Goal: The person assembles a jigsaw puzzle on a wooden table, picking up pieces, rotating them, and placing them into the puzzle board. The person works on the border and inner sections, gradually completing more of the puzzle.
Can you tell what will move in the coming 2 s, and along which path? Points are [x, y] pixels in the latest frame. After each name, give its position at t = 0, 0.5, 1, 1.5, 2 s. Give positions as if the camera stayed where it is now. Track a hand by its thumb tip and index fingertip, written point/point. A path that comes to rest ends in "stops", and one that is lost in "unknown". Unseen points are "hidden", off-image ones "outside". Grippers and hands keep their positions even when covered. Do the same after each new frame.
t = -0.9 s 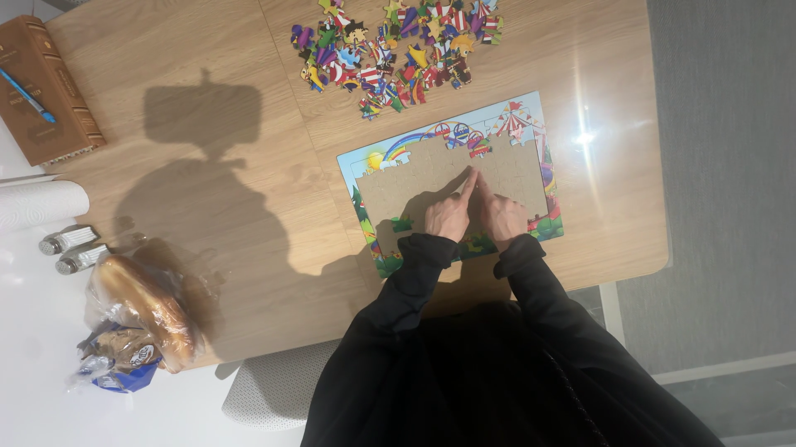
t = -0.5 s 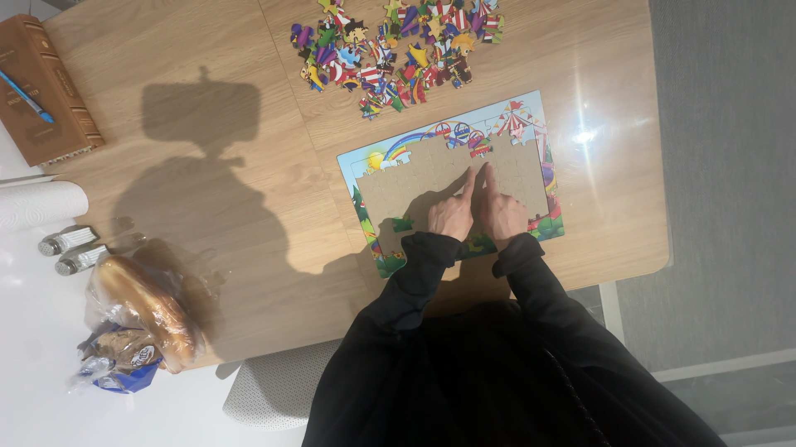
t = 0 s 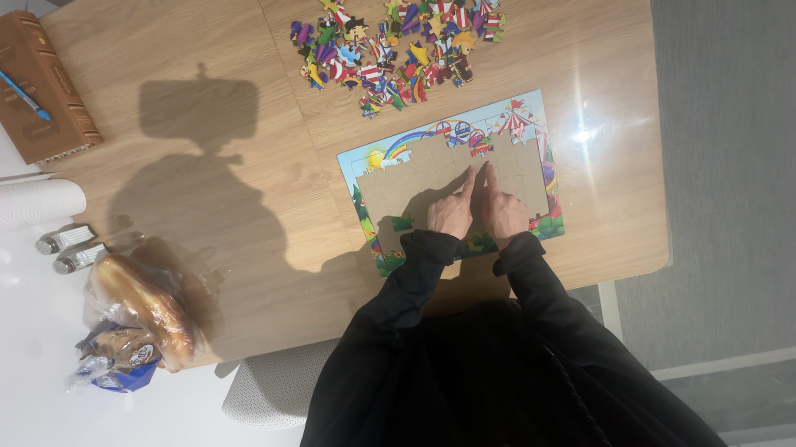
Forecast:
left hand: [462, 205]/[471, 167] [462, 207]/[472, 167] [449, 164]/[462, 135] [453, 158]/[465, 139] [457, 144]/[467, 140]
right hand: [487, 194]/[488, 165] [488, 193]/[488, 164] [468, 150]/[491, 145] [473, 154]/[501, 150] [476, 159]/[488, 158]

